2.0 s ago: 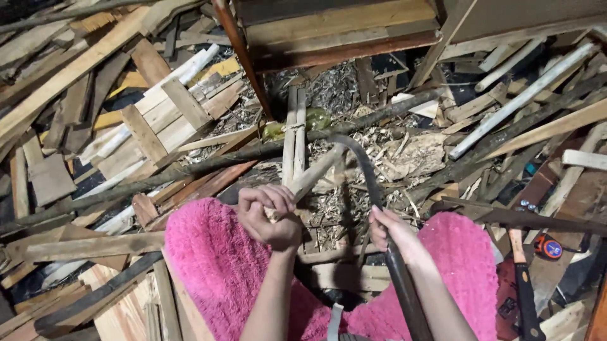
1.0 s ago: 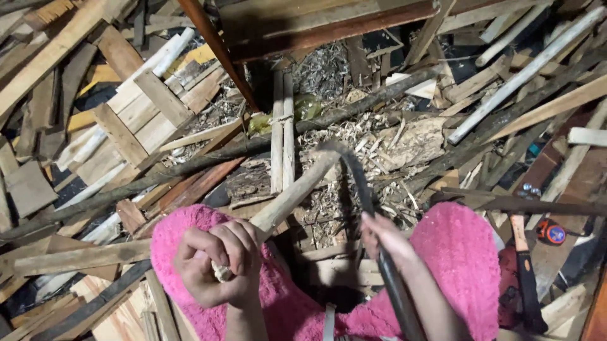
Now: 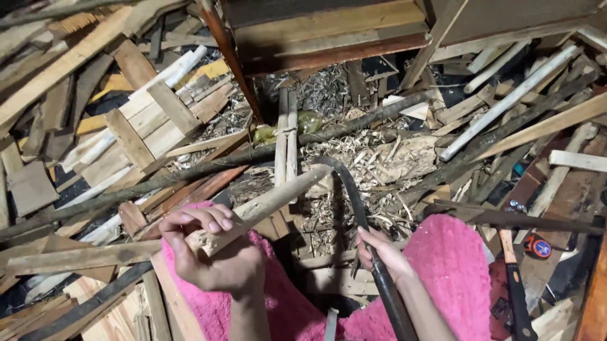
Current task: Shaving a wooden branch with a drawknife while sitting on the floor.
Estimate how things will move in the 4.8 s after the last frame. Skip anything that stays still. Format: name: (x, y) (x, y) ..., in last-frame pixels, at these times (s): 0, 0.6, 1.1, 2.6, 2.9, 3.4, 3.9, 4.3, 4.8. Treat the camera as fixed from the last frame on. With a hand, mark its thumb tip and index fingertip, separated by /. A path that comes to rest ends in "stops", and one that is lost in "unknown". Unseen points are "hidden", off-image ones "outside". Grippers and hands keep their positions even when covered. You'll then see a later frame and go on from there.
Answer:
pale peeled wooden branch: (266, 204) (288, 164) (278, 146) (273, 153) (275, 166) (271, 163) (281, 186) (357, 207) (377, 229)
curved blade knife with long dark handle: (372, 251) (358, 237) (356, 229) (337, 234) (352, 227) (353, 227) (364, 216) (375, 195) (383, 242)
left hand: (182, 238)/(189, 222) (274, 145)/(287, 126) (246, 122)/(254, 102) (214, 130)/(217, 133) (240, 142)/(239, 156) (245, 139)/(242, 153) (311, 174)/(306, 157) (441, 262)/(427, 222) (110, 310)/(103, 303)
right hand: (361, 231)/(358, 242) (348, 230)/(337, 213) (341, 211)/(334, 215) (331, 230)/(331, 214) (344, 221)/(341, 214) (341, 223)/(336, 222) (349, 204)/(353, 209) (377, 183)/(379, 184) (364, 223)/(362, 215)

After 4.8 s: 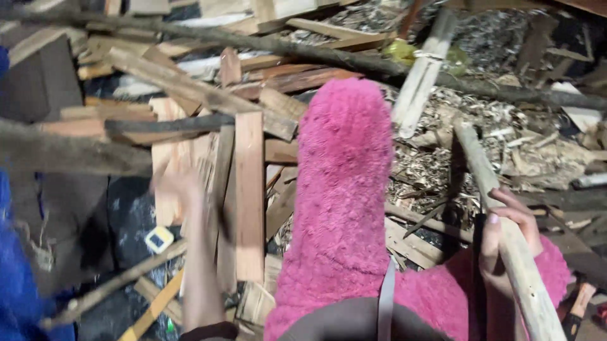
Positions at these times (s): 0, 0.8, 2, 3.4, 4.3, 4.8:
pale peeled wooden branch: (507, 232) (529, 276) (509, 259) (603, 80) (554, 73) (528, 65)
curved blade knife with long dark handle: (479, 246) (488, 273) (486, 271) (472, 240) (476, 201) (462, 201)
small yellow and white digital timer: (158, 239) hidden (269, 172) (245, 176) stops
right hand: (492, 218)/(496, 210) (504, 245)/(507, 243) (490, 239)/(495, 236) (487, 170)/(543, 143) (475, 202)/(486, 179) (466, 201)/(474, 181)

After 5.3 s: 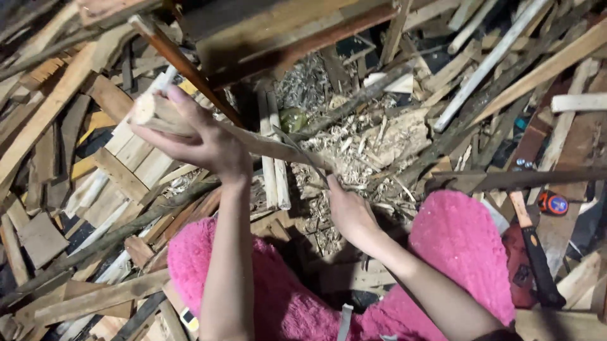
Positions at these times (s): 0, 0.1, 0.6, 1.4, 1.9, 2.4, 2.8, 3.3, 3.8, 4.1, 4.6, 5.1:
pale peeled wooden branch: (239, 139) (238, 138) (236, 144) (229, 156) (234, 161) (239, 143) (218, 130) (228, 138) (231, 145) (223, 136) (219, 129) (228, 125)
curved blade knife with long dark handle: (337, 194) (346, 187) (355, 201) (338, 203) (340, 203) (331, 184) (331, 178) (335, 183) (338, 189) (350, 193) (355, 193) (356, 194)
left hand: (178, 91)/(135, 93) (178, 96)/(129, 99) (219, 98)/(185, 88) (206, 115)/(171, 112) (211, 118)/(173, 118) (211, 70)/(186, 75) (197, 77)/(156, 73) (200, 73)/(161, 72) (200, 86)/(158, 84) (191, 83)/(154, 81) (176, 76)/(141, 71) (189, 79)/(175, 58)
right hand: (331, 192)/(330, 178) (340, 189)/(340, 181) (345, 196)/(341, 194) (320, 202)/(314, 184) (326, 202)/(320, 184) (317, 184)/(311, 173) (323, 182)/(317, 168) (333, 188)/(327, 172) (330, 187)/(327, 182) (340, 191)/(338, 192) (343, 184)/(345, 192) (348, 192)/(349, 196)

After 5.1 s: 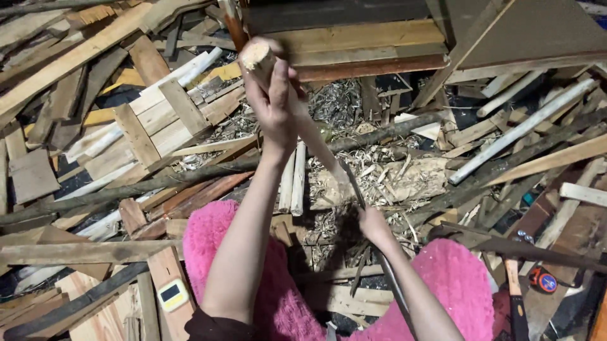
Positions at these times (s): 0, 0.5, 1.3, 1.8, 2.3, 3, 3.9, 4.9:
pale peeled wooden branch: (303, 123) (299, 135) (318, 144) (320, 140) (307, 134) (315, 144) (301, 129) (304, 154)
curved blade knife with long dark handle: (370, 223) (371, 225) (367, 215) (372, 218) (373, 219) (379, 225) (378, 215) (376, 298)
left hand: (287, 72)/(278, 50) (280, 77)/(285, 90) (318, 102)/(318, 107) (309, 103)/(321, 114) (274, 102)/(295, 94) (315, 95)/(315, 109) (286, 82)/(291, 90) (149, 82)/(173, 91)
right hand: (364, 218)/(362, 222) (363, 213)/(366, 219) (356, 208)/(358, 211) (359, 212)/(361, 213) (361, 213)/(364, 219) (363, 215)/(366, 226) (366, 206)/(364, 216) (522, 224)/(474, 193)

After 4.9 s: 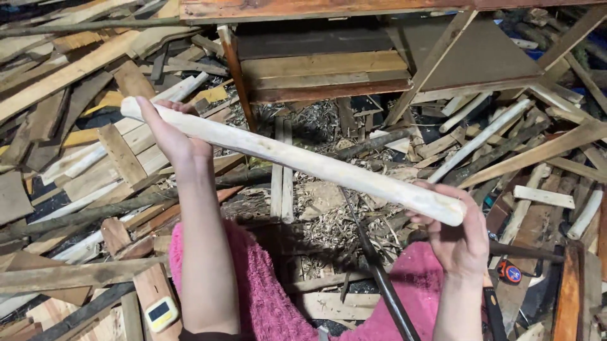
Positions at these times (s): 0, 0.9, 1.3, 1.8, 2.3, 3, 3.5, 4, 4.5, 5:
pale peeled wooden branch: (292, 158) (279, 123) (283, 141) (316, 161) (304, 151) (288, 127) (313, 130) (336, 127) (362, 115) (339, 135)
left hand: (139, 95)/(161, 104) (294, 117)/(279, 108) (273, 111)/(273, 112) (310, 129)/(311, 137) (300, 123)/(296, 121) (294, 115)/(280, 92) (326, 124)/(312, 98) (357, 137)/(337, 111) (373, 148)/(361, 113) (343, 129)/(332, 127)
right hand: (476, 205)/(437, 185) (370, 231)/(368, 230) (379, 230)/(379, 204) (371, 261)/(372, 225) (404, 243)/(393, 241) (389, 223)/(384, 226) (362, 219)/(361, 208) (370, 211)/(368, 210) (343, 222)/(356, 203) (333, 221)/(340, 229)

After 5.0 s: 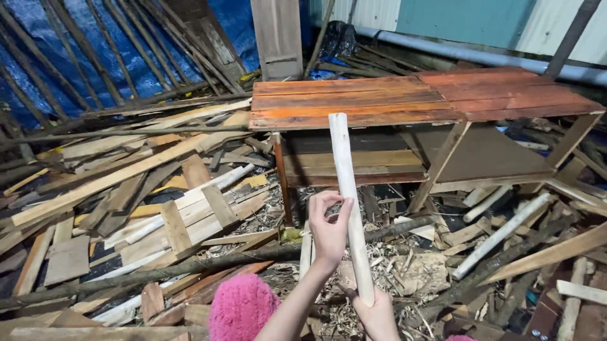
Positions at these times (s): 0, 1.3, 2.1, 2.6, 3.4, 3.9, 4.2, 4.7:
pale peeled wooden branch: (351, 208) (369, 233) (354, 241) (340, 246) (347, 241) (350, 225) (347, 225) (355, 198)
left hand: (352, 202)/(343, 200) (369, 233)/(371, 219) (349, 207)/(358, 218) (335, 214)/(339, 222) (348, 206)/(358, 213) (347, 203)/(359, 204) (342, 201)/(353, 202) (341, 201)/(359, 202)
right hand: (349, 292)/(355, 302) (381, 275)/(350, 296) (379, 271)/(357, 292) (366, 304)/(364, 297) (387, 278)/(382, 281) (359, 288)/(360, 285) (368, 284)/(369, 290) (351, 284)/(358, 281)

